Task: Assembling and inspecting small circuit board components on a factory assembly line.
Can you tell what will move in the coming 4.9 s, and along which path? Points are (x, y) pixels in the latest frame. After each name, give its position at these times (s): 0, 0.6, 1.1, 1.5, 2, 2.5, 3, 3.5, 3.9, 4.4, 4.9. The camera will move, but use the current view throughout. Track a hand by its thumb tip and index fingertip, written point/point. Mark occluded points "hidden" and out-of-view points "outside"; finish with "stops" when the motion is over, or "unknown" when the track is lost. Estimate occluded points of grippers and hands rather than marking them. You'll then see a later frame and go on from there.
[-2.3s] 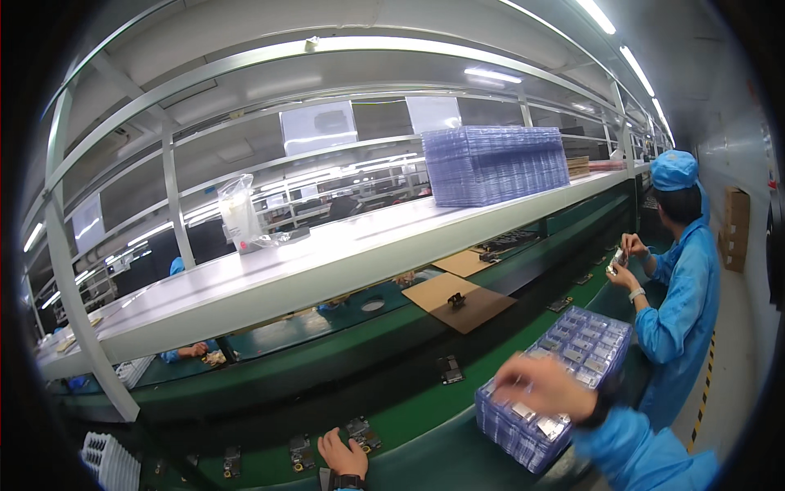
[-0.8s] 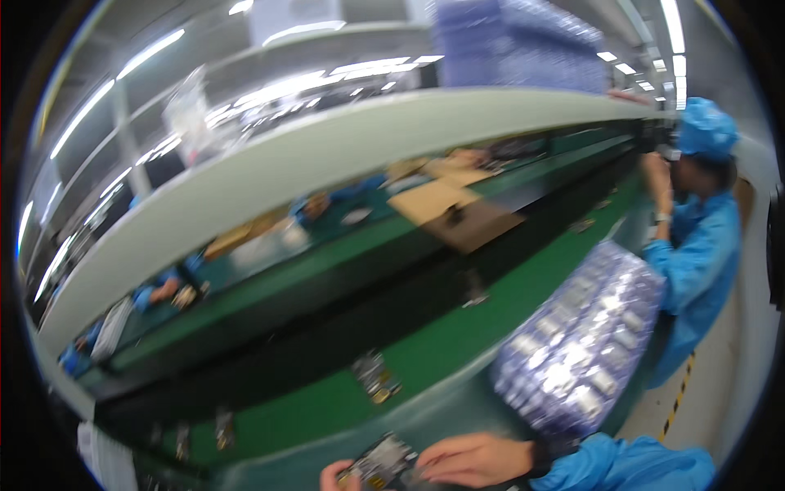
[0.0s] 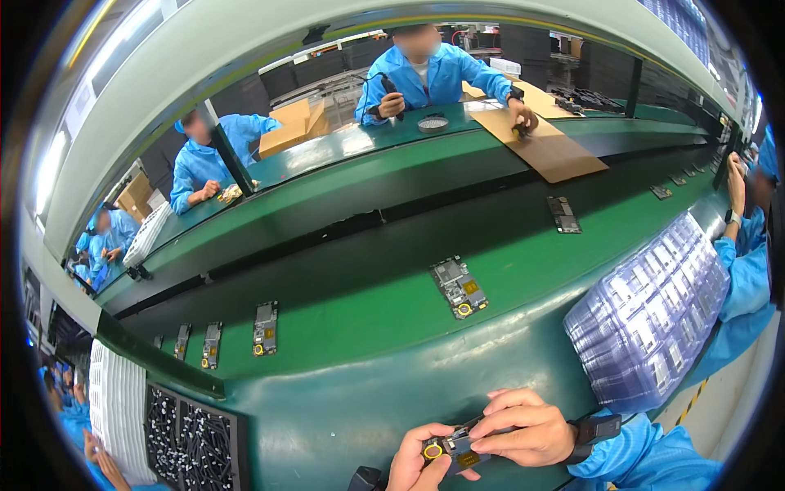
circuit board with yellow ring: (453, 450) (423, 449) (419, 447) (441, 447) (391, 445) (367, 443) (377, 469) (413, 484) outside (591, 403) (591, 403)
left hand: (449, 454)/(448, 427) (440, 446)/(442, 427) (439, 446)/(441, 433) (447, 446)/(446, 434) (424, 447)/(426, 433) (417, 453)/(412, 435) (409, 450)/(407, 441) (408, 445)/(404, 443) (319, 384)/(322, 367) (333, 385)/(342, 374) (349, 391)/(351, 382)
right hand: (485, 453)/(477, 450) (474, 448)/(465, 444) (470, 449)/(462, 444) (478, 449)/(471, 444) (451, 447)/(445, 440) (438, 444)/(436, 428) (429, 450)/(425, 439) (424, 461)/(432, 450) (404, 377)/(402, 381) (380, 397)/(375, 386) (376, 404)/(372, 396)

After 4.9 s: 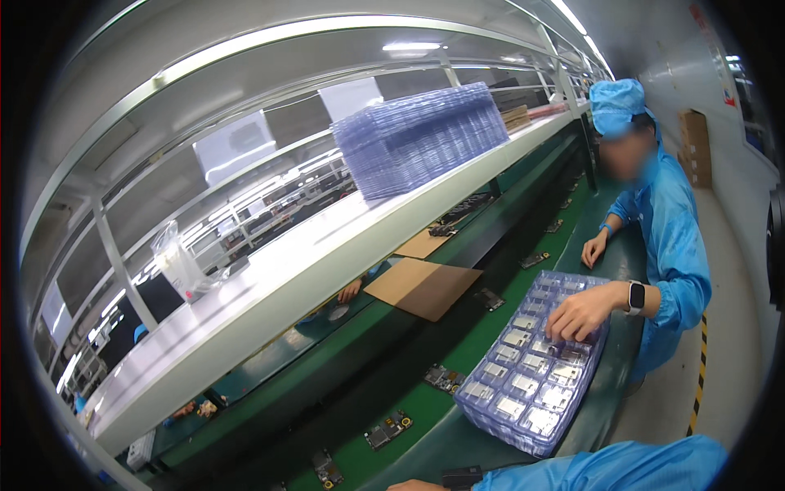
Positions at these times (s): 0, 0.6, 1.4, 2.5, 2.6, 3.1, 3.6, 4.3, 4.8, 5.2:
circuit board with yellow ring: outside outside outside outside outside outside outside (315, 476) outside outside
right hand: outside outside (581, 336)/(585, 328) (584, 342)/(581, 334) (580, 342)/(581, 333) (526, 432)/(506, 417) outside outside outside outside

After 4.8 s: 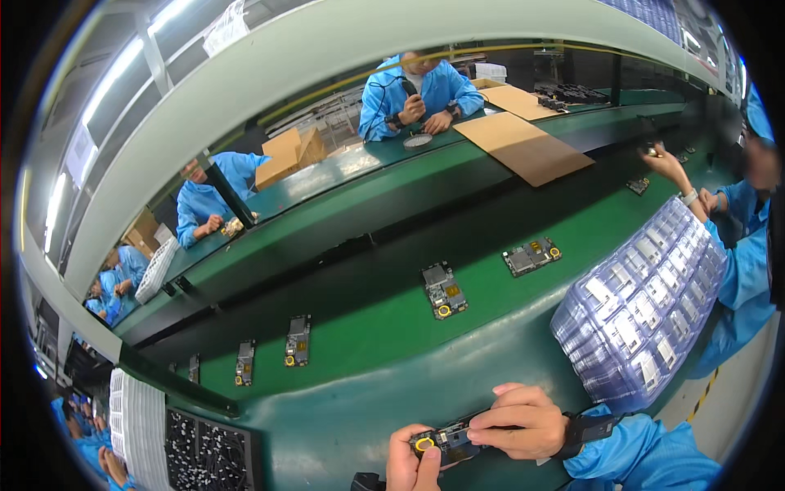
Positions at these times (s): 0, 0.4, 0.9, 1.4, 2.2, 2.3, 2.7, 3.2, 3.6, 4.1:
small metal shield cover: (461, 435) (459, 445) (460, 444) (460, 443) (454, 450) (453, 450) (455, 453) (454, 452) hidden hidden
left hand: (431, 448)/(429, 428) (442, 454)/(436, 434) (442, 452)/(436, 433) (440, 455)/(435, 433) (441, 453)/(432, 442) (440, 454)/(430, 442) (439, 456)/(430, 445) (438, 455)/(429, 445) (440, 456)/(428, 448) (452, 447)/(444, 437)
right hand: (486, 435)/(472, 436) (489, 440)/(469, 442) (484, 441)/(465, 444) (483, 442)/(468, 440) (484, 446)/(465, 452) (482, 447)/(464, 452) (481, 448)/(463, 454) (475, 449)/(464, 447) (468, 448)/(469, 433) (465, 451)/(469, 445)

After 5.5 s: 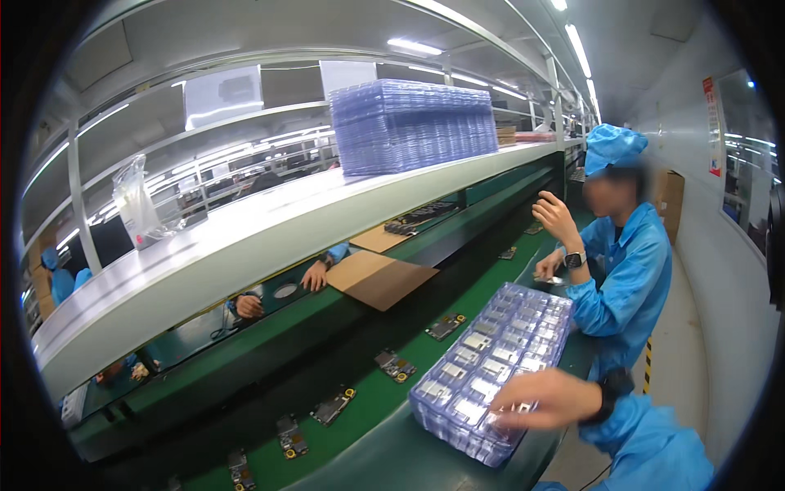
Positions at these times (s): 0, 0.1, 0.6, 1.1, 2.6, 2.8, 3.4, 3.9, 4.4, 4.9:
circuit board with yellow ring: (240, 469) (240, 469) (240, 469) (240, 469) outside outside outside outside outside outside
right hand: (506, 427)/(494, 419) (511, 356)/(503, 348) (493, 329)/(474, 322) outside outside outside outside outside stops

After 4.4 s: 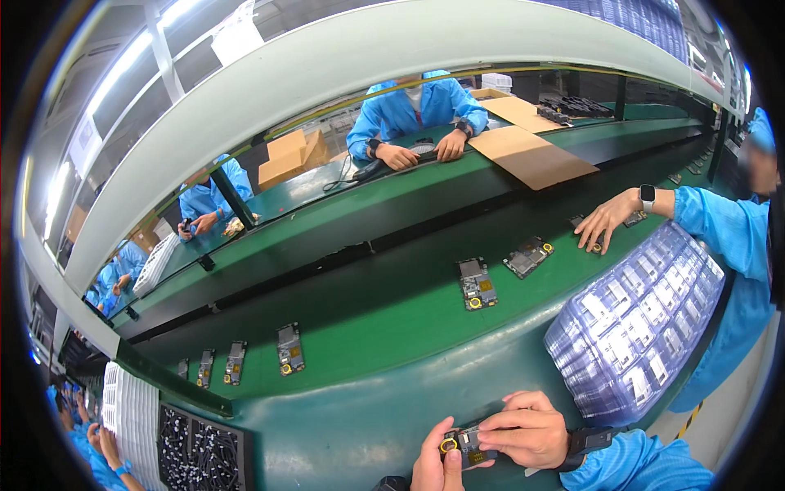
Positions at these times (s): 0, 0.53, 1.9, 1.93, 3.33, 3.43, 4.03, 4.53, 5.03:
circuit board with yellow ring: (467, 447) (465, 447) (454, 452) (455, 452) (387, 402) (418, 317) stops
clear plastic compartment tray: (642, 314) (642, 314) (642, 314) (642, 314) (642, 314) (642, 314) (642, 314) (637, 311) (689, 217)
right hand: (484, 450)/(480, 440) (483, 451)/(479, 441) (475, 455)/(467, 449) (475, 454)/(468, 446) (414, 381)/(409, 382) (413, 364)/(405, 361) (649, 431)/(651, 404) (676, 410)/(676, 400) unknown

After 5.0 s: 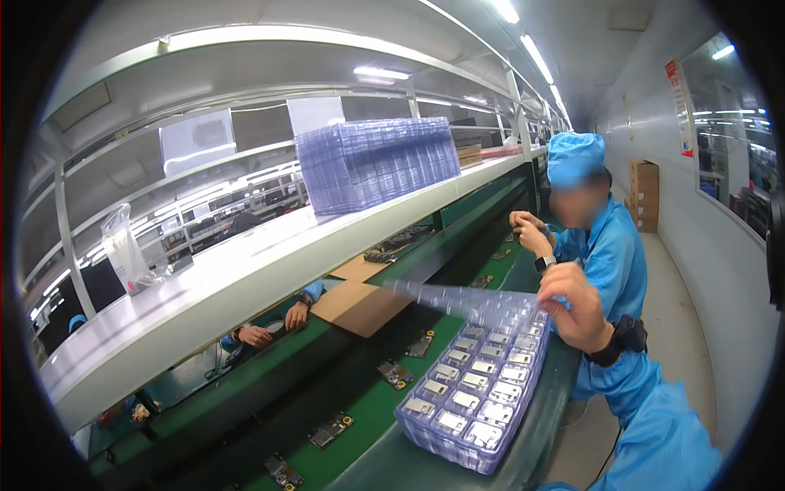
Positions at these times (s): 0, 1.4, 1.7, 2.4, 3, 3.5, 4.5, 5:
clear plastic compartment tray: (472, 302) (389, 120) (381, 126) (366, 133) (370, 131) stops
right hand: (540, 305)/(546, 297) (482, 115)/(478, 104) (449, 122)/(447, 114) (401, 121)/(397, 112) (396, 144)/(380, 124) (359, 144)/(356, 120) (476, 396)/(463, 386) (487, 440)/(479, 427)

